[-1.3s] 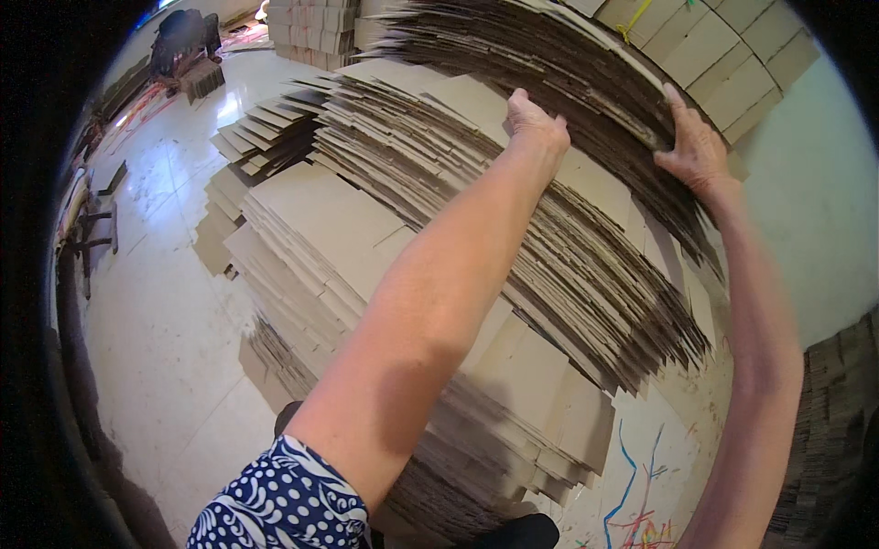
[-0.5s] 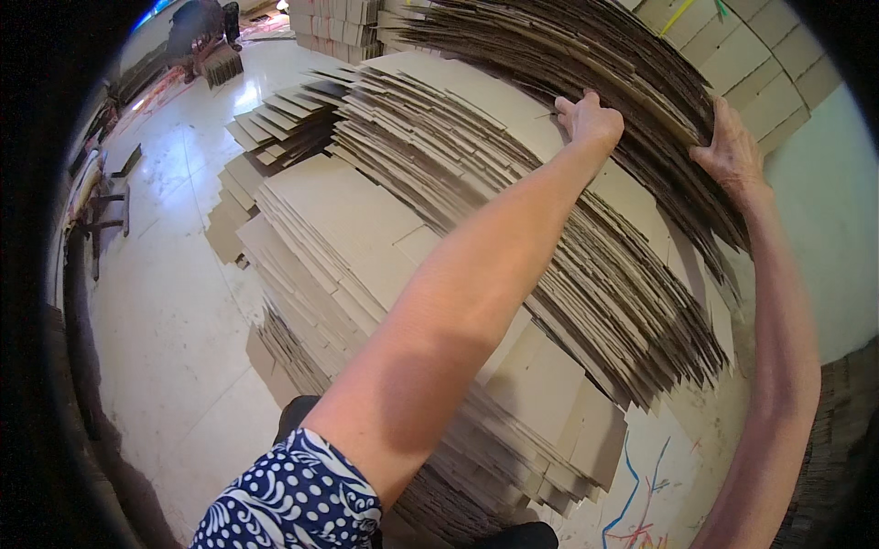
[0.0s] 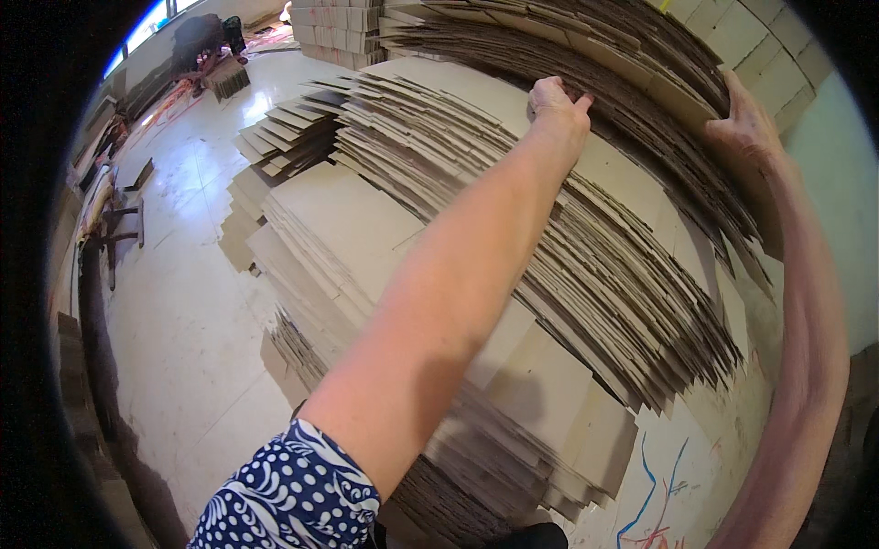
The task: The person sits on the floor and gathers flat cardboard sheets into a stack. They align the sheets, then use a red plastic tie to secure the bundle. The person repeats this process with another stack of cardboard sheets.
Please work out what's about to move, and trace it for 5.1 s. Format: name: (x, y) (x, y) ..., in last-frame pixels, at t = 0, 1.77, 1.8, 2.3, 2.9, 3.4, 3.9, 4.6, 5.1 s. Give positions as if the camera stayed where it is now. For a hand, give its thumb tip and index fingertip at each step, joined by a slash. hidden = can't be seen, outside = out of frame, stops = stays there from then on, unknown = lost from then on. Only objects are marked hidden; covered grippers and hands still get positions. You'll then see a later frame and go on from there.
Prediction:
stack of flat brown cardboard sheets: (618, 75) (820, 193) (821, 224) (626, 434) (325, 546) (311, 478) (319, 466) (309, 427) (312, 431)
left hand: (549, 78)/(552, 78) (711, 243)/(759, 266) (708, 272)/(754, 284) (518, 403)/(598, 411) (301, 541)/(347, 517) (293, 487)/(318, 478) (311, 481)/(327, 490) (330, 492)/(335, 483) (233, 396)/(237, 384)

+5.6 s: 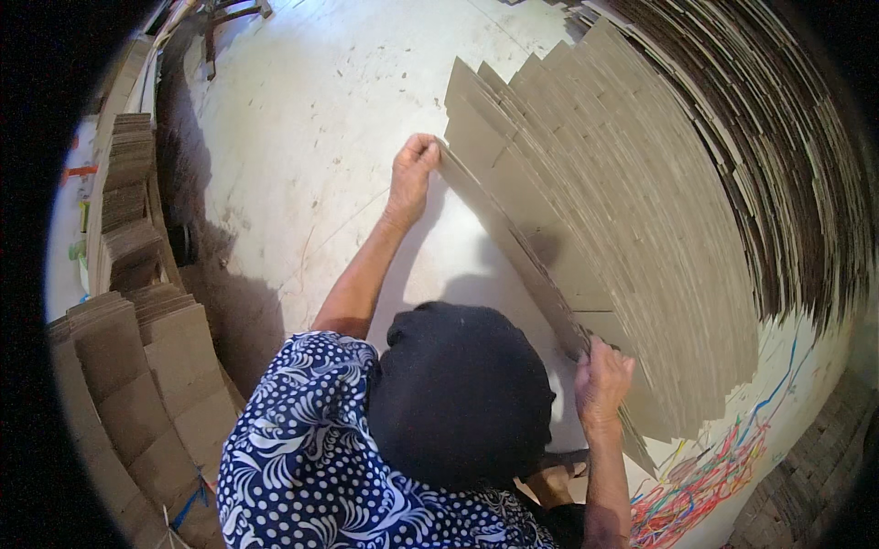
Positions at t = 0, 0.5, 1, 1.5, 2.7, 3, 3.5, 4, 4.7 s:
stack of flat brown cardboard sheets: (529, 254) (529, 240) (517, 265) (520, 242) (530, 287) (541, 251) (539, 294) (554, 263) (539, 309)
left hand: (440, 147)/(447, 147) (443, 109)/(450, 106) (435, 112)/(436, 126) (448, 93)/(449, 105) (446, 113)/(449, 127) (468, 77)/(475, 79) (442, 115)/(446, 125) (493, 94)/(504, 94) (462, 137)/(462, 150)
right hand: (586, 361)/(594, 342) (570, 331)/(590, 306) (599, 314)/(620, 292) (584, 320)/(595, 305) (621, 317)/(645, 296) (608, 333)/(619, 311) (633, 318)/(651, 298) (620, 329)/(622, 318) (647, 327)/(669, 314)

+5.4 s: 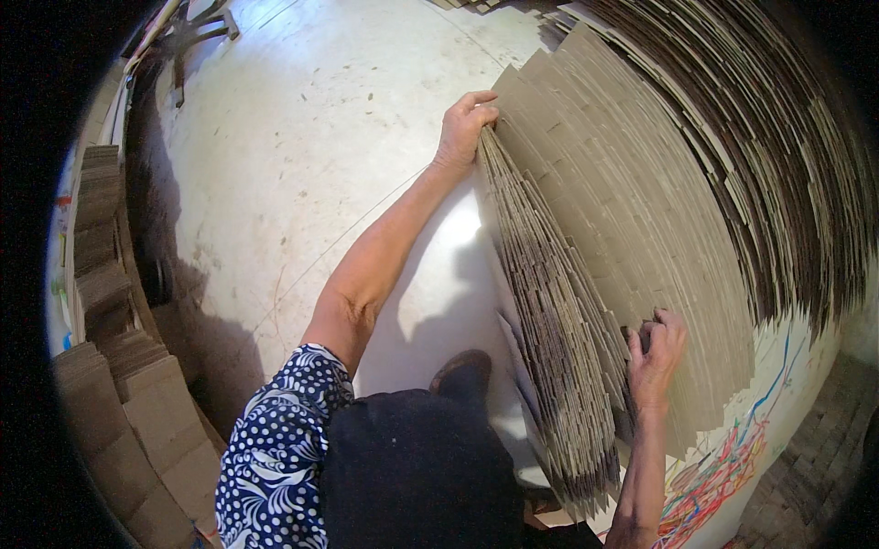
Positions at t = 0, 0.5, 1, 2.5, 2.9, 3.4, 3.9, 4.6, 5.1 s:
stack of flat brown cardboard sheets: (552, 309) (536, 324) (530, 325) (553, 315) (549, 340) (558, 313) (572, 282) (568, 294) (546, 324)
left hand: (492, 110)/(497, 112) (457, 137)/(456, 144) (436, 146)/(437, 158) (490, 115)/(493, 119) (456, 152)/(455, 161) (463, 128)/(464, 139) (502, 82)/(497, 89) (493, 71)/(492, 83) (446, 135)/(447, 144)
right hand: (638, 335)/(650, 329) (639, 337)/(655, 318) (615, 310)/(632, 279) (622, 336)/(636, 307) (657, 324)/(689, 299) (657, 298)/(668, 294) (657, 269)/(669, 247) (640, 284)/(646, 251) (670, 305)/(693, 285)

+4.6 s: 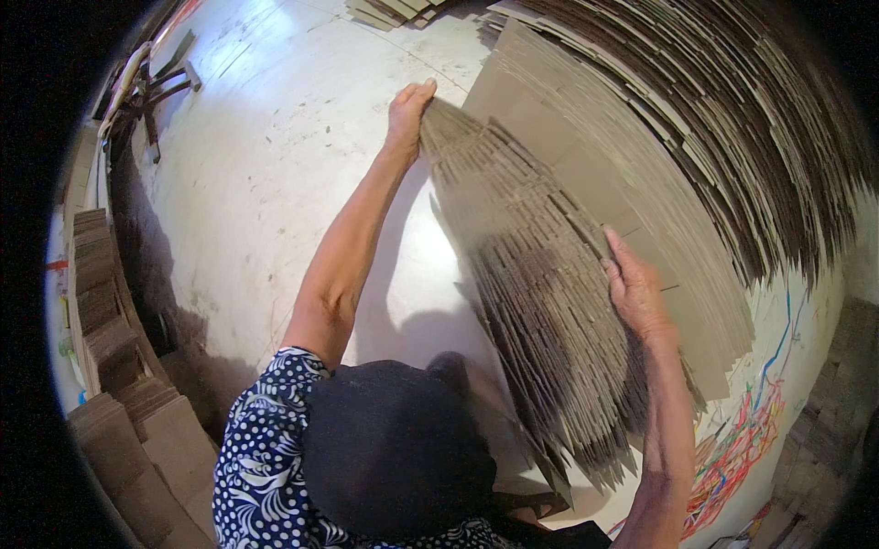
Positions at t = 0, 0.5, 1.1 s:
stack of flat brown cardboard sheets: (536, 288) (519, 321) (519, 313)
left hand: (431, 85)/(432, 98) (396, 156)/(398, 164) (397, 160)/(396, 164)
right hand: (609, 266)/(609, 233) (648, 283)/(668, 258) (640, 269)/(645, 243)

